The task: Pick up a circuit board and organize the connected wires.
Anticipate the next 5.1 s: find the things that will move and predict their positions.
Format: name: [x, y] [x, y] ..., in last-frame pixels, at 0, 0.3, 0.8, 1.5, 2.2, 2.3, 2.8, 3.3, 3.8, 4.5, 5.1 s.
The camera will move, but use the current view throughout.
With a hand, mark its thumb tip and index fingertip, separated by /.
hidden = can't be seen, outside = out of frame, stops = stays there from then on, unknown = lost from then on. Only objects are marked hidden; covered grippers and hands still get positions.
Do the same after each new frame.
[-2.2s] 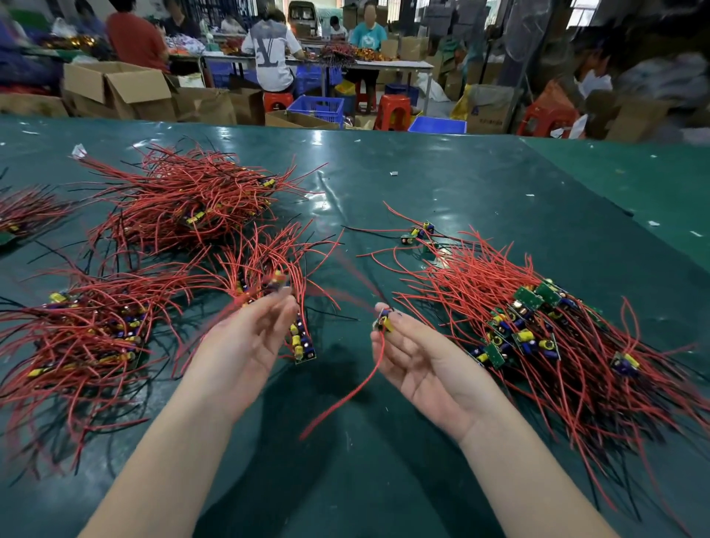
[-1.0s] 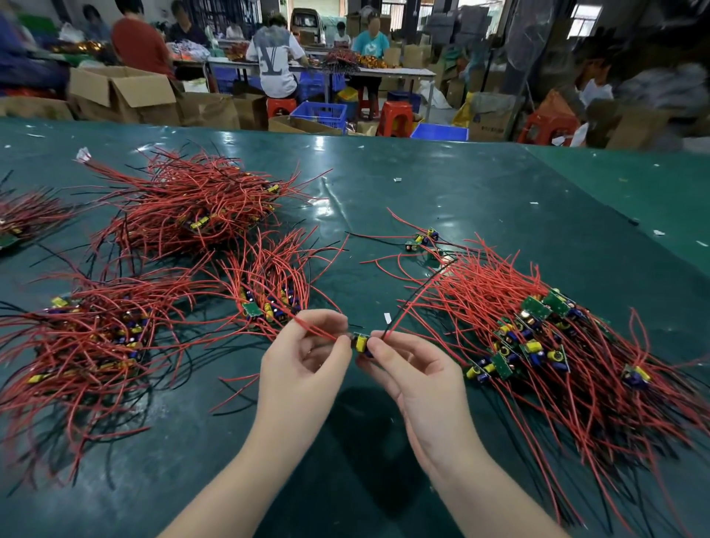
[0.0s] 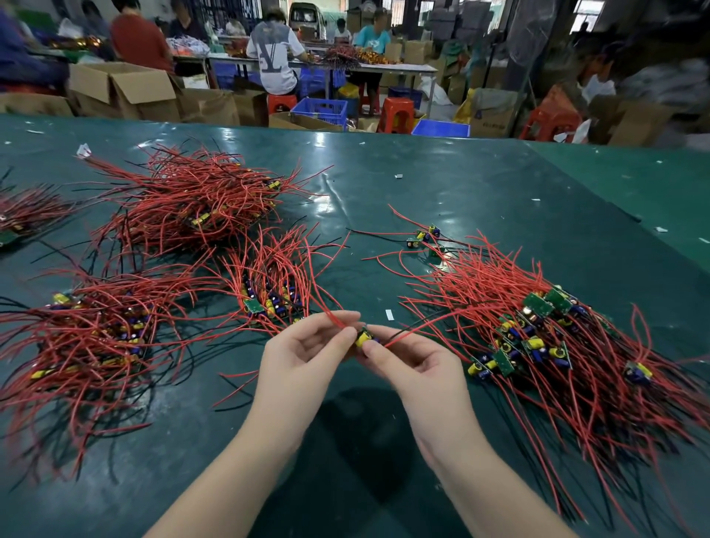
small circuit board with red and black wires: [363, 337] [363, 339] [362, 340] [361, 350] [359, 357] [361, 355] [361, 354] [360, 356] [361, 356] [371, 338] [369, 334]
left hand: [353, 334]/[360, 318] [348, 331]/[359, 309] [346, 329]/[357, 308] [325, 310]/[334, 296] [310, 309]/[310, 292] [305, 303]/[301, 282] [286, 295]/[288, 285] [272, 293]/[274, 282] [261, 292]/[266, 289] [294, 287]/[317, 286] [366, 347]/[366, 326]
right hand: [362, 346]/[360, 332] [370, 347]/[357, 329] [368, 351]/[358, 330] [365, 354]/[353, 339] [364, 361]/[349, 348] [365, 360]/[351, 347] [365, 359]/[353, 345] [364, 361]/[351, 348] [366, 362]/[353, 348] [378, 341]/[370, 325] [379, 337]/[378, 330]

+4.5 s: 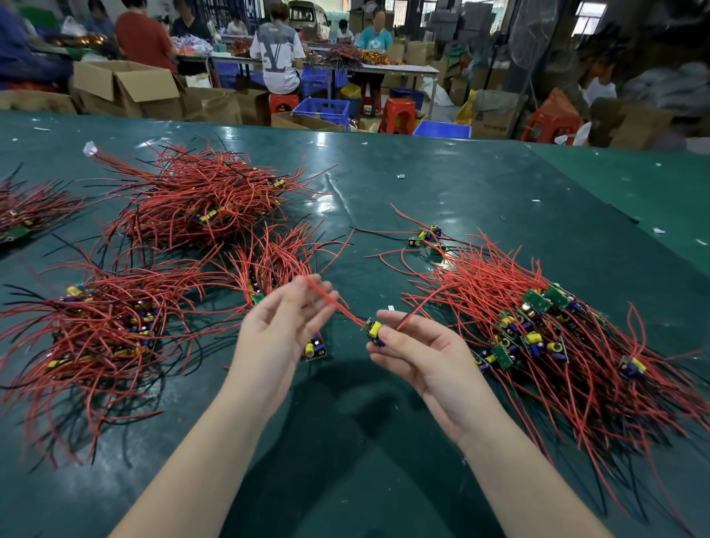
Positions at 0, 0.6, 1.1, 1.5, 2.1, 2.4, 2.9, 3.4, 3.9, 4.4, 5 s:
small circuit board with red and black wires: [375, 331] [372, 327] [370, 327] [372, 324] [373, 328] [375, 329] [374, 322] [376, 326] [371, 323] [367, 320] [358, 316]
left hand: [301, 281]/[322, 280] [370, 340]/[369, 319] [374, 337]/[371, 321] [362, 327]/[373, 321] [376, 340]/[373, 324] [375, 339]/[376, 323] [368, 326]/[379, 322] [368, 327]/[381, 321] [366, 328]/[371, 318] [360, 325]/[366, 315] [356, 319]/[354, 307]
right hand: [381, 334]/[373, 318] [382, 330]/[381, 323] [381, 334]/[380, 326] [383, 328]/[382, 319] [391, 332]/[393, 323] [395, 331]/[396, 319] [405, 321]/[405, 310] [395, 327]/[400, 316] [406, 320]/[401, 312] [418, 309]/[406, 304] [424, 315]/[432, 305]

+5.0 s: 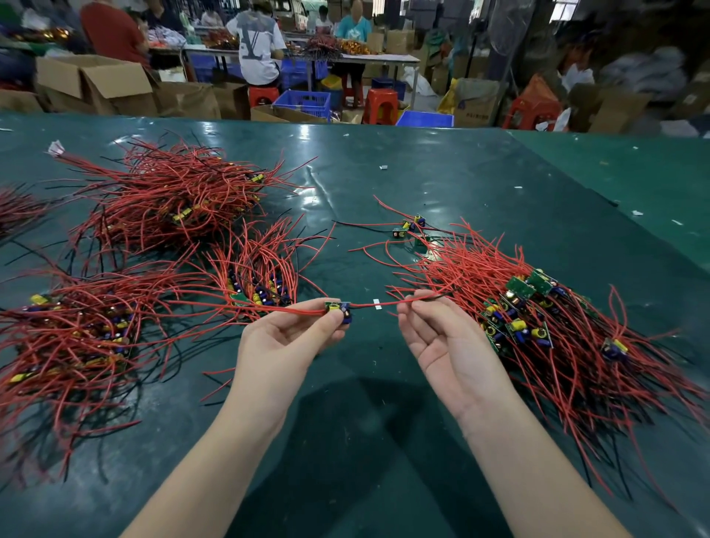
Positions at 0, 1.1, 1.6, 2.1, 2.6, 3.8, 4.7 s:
small circuit board with red and black wires: [339, 312] [331, 307] [327, 304] [336, 313] [338, 311] [348, 318] [361, 321]
left hand: [337, 315]/[335, 303] [323, 311]/[333, 302] [319, 306]/[328, 301] [330, 314]/[338, 305] [331, 314]/[340, 309] [344, 325]/[345, 310] [358, 331]/[363, 320]
right hand: [407, 307]/[415, 297] [429, 291]/[430, 285] [438, 286]/[434, 282] [450, 282]/[448, 284] [388, 313]/[375, 296] [373, 322]/[374, 315] [385, 317]/[388, 311]

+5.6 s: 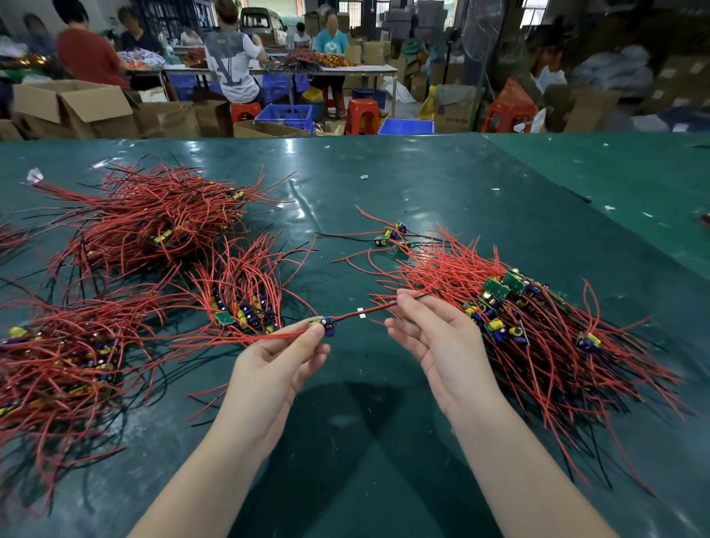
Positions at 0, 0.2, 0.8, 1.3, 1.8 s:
small circuit board with red and black wires: [325, 326] [329, 329] [324, 328] [320, 321] [473, 256]
left hand: [316, 332]/[321, 324] [320, 336]/[331, 330] [315, 333]/[326, 327] [313, 326]/[323, 315] [323, 325]/[345, 313]
right hand: [398, 299]/[395, 299] [417, 290]/[414, 286] [432, 277]/[431, 281] [358, 323]/[343, 318] [475, 260]/[455, 265]

